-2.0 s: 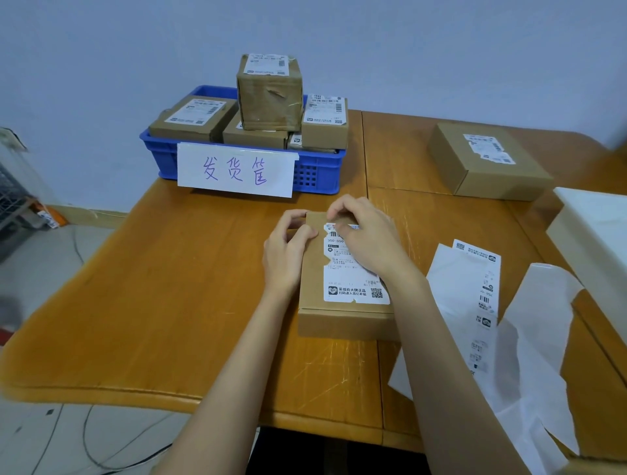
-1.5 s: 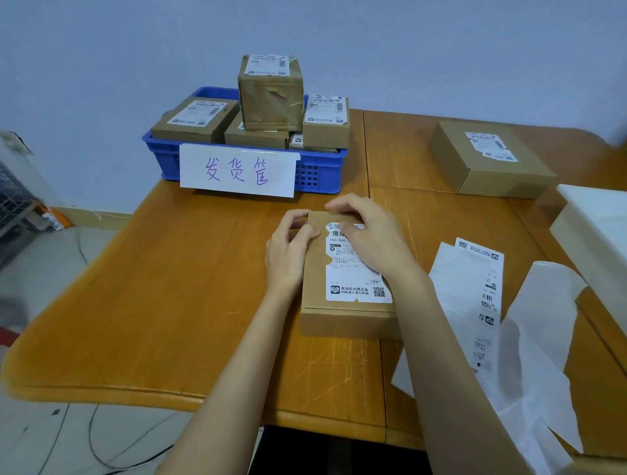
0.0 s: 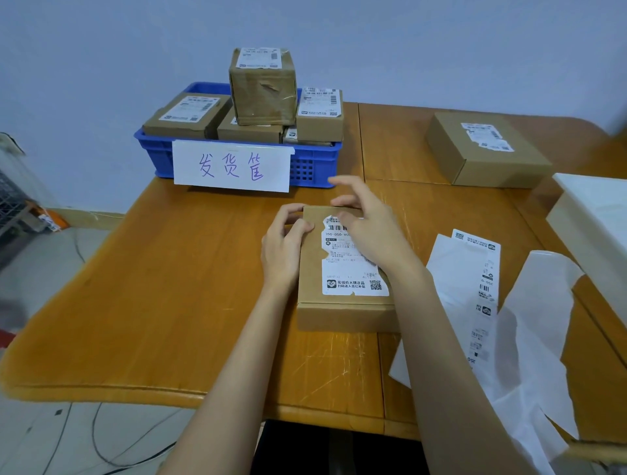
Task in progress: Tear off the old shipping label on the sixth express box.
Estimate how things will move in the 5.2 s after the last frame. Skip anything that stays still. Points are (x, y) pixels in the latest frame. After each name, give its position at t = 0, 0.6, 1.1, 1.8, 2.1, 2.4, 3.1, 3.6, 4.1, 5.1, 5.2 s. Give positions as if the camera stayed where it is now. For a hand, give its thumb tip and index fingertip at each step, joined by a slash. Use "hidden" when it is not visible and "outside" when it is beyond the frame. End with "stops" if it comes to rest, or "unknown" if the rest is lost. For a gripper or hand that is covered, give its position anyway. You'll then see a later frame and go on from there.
right hand: (339, 213)/(324, 194) (337, 219)/(333, 223) (351, 216)/(341, 217) (341, 216)/(339, 214) (344, 217)/(339, 221) (346, 218)/(341, 222) (343, 226)/(335, 230) (347, 225)/(333, 223) (337, 226)/(328, 225) (341, 221)/(353, 238) (341, 222)/(353, 230)

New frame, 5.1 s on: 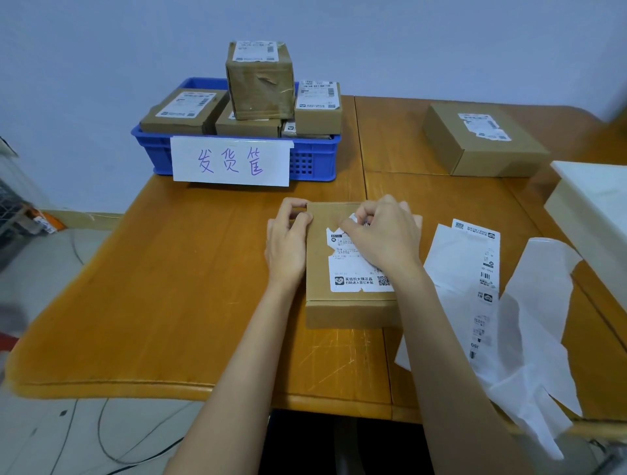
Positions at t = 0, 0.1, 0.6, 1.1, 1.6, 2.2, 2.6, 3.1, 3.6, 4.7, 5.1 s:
right hand: (343, 213)/(355, 230) (343, 214)/(355, 222) (351, 210)/(359, 226) (360, 211)/(360, 228) (376, 204)/(368, 199) (367, 214)/(360, 213) (390, 216)/(375, 192) (377, 212)/(371, 215) (386, 213)/(382, 214) (375, 216)/(372, 220) (373, 210)/(384, 192)

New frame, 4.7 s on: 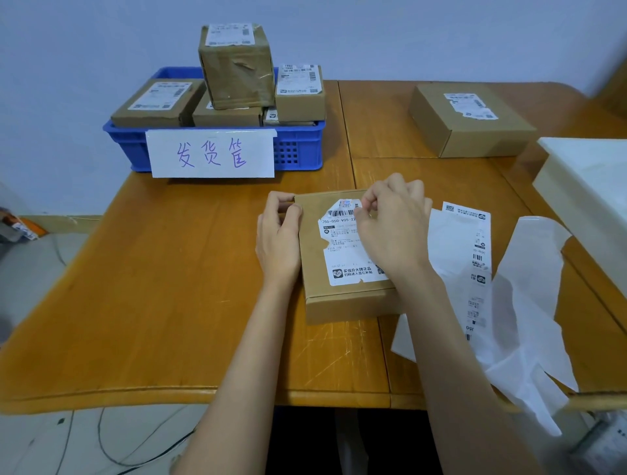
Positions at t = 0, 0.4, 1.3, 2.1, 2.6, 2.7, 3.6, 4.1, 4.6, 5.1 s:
flat brown cardboard box: (354, 252) (353, 252) (353, 251) (354, 250) (353, 250) (354, 251) (356, 250) (357, 251) (358, 230) (358, 231)
torn white shipping label: (353, 245) (353, 245) (353, 246) (354, 247) (353, 248) (353, 248) (352, 248) (353, 249) (357, 232) (357, 231)
left hand: (296, 204)/(302, 200) (296, 204)/(302, 202) (295, 204)/(302, 200) (293, 203)/(301, 201) (294, 203)/(301, 200) (294, 203)/(300, 201) (292, 203)/(299, 197) (292, 204)/(300, 199) (321, 193)/(317, 205) (313, 193)/(322, 209)
right hand: (363, 203)/(361, 208) (361, 197)/(372, 177) (348, 202)/(359, 176) (347, 214)/(327, 201) (318, 234)/(327, 238) (321, 234)/(329, 242) (326, 223)/(346, 246) (345, 193)/(366, 240) (336, 199)/(354, 223) (361, 190)/(366, 222)

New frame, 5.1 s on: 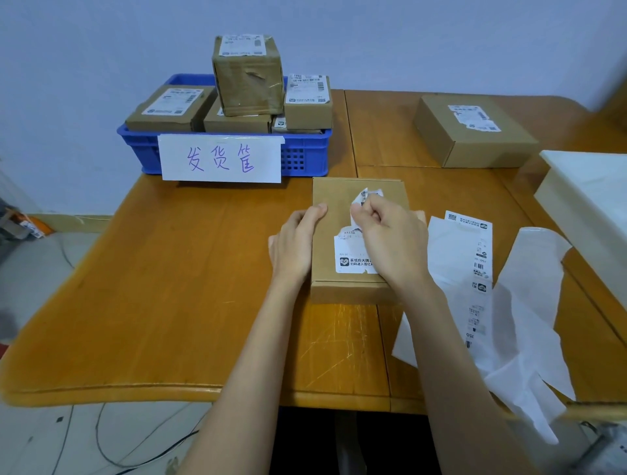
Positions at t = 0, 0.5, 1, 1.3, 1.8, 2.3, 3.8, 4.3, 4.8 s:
torn white shipping label: (362, 237) (366, 234) (368, 239) stops
left hand: (319, 200)/(327, 215) (319, 200)/(322, 215) (325, 201)/(329, 217) (327, 202)/(330, 226) (326, 207)/(329, 240) (326, 209)/(330, 237) (322, 210)/(330, 233) (323, 215)/(326, 227) (322, 215)/(328, 228)
right hand: (366, 198)/(370, 228) (385, 204)/(388, 231) (362, 207)/(372, 228) (365, 207)/(376, 227) (355, 199)/(376, 228) (389, 203)/(386, 205) (394, 225)/(399, 216) (399, 221)/(392, 220) (401, 220)/(395, 217)

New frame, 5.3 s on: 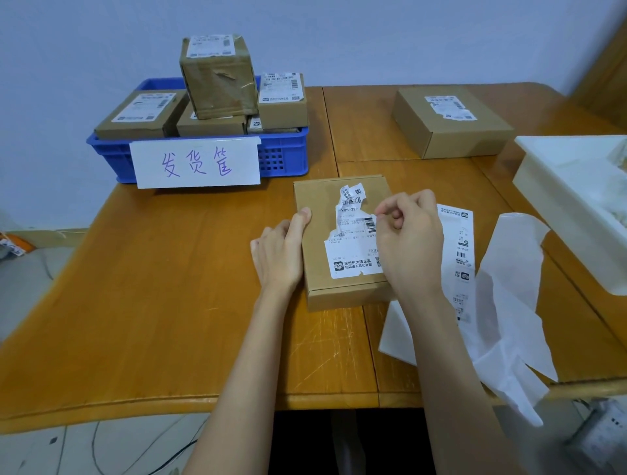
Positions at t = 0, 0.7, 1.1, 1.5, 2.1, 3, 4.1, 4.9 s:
right hand: (385, 216)/(375, 212) (383, 215)/(380, 208) (382, 211)/(377, 213) (381, 209)/(376, 208) (375, 207)/(367, 212) (374, 217)/(367, 219) (365, 192)/(349, 206) (352, 218)/(341, 217)

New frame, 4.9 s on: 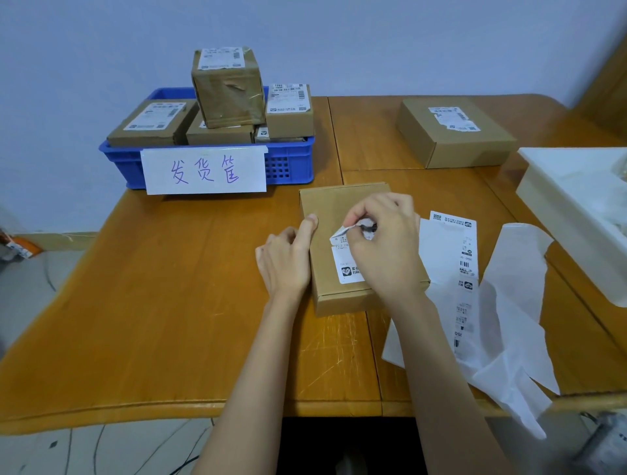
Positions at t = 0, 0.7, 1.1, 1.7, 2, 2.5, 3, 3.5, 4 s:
right hand: (356, 226)/(346, 225) (361, 220)/(362, 185) (339, 272)/(338, 266) (352, 269)/(352, 268) (342, 278)/(348, 272) (340, 278)/(346, 273) (341, 268)/(346, 276) (343, 268)/(343, 272) (345, 273)/(345, 272)

